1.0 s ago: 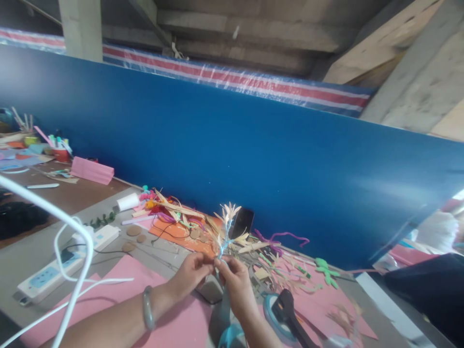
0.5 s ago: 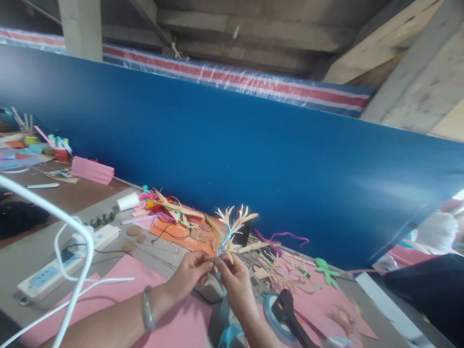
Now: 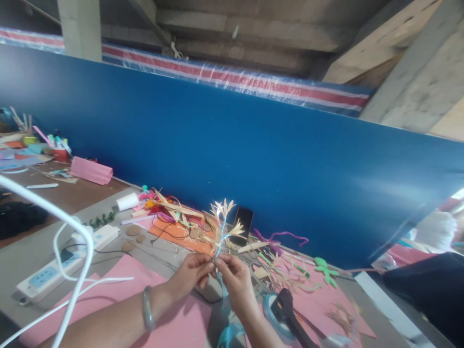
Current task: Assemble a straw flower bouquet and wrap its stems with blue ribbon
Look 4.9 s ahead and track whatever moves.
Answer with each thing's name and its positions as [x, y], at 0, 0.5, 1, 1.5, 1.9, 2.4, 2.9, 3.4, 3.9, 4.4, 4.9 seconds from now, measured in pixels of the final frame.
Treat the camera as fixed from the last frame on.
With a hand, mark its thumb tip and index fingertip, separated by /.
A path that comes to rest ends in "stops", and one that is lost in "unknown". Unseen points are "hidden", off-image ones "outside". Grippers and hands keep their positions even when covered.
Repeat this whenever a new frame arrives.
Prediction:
straw flower bouquet: [221, 235] [219, 236] [207, 237] [202, 235] [203, 235] [203, 235] [205, 236] [210, 237] [226, 232] [287, 251] [333, 272]
light blue ribbon: [227, 324] [231, 331] [227, 333] [223, 340] [204, 268] [202, 290] [209, 296] [210, 296] [211, 295] [241, 288] [248, 297]
left hand: [217, 261]/[214, 274] [213, 265]/[215, 268] [212, 254]/[203, 267] [209, 250]/[200, 261] [209, 252]/[199, 263] [209, 253]/[203, 263] [211, 254]/[205, 263] [212, 258]/[210, 262] [211, 255]/[214, 252] [209, 278]/[212, 283] [206, 275]/[205, 289]
right hand: [217, 259]/[214, 262] [216, 259]/[215, 265] [211, 265]/[210, 272] [207, 277]/[202, 281] [204, 279]/[198, 289] [212, 267]/[210, 273] [209, 261]/[208, 270] [209, 261]/[209, 269] [226, 252]/[226, 257] [285, 278]/[287, 285] [325, 299]/[325, 302]

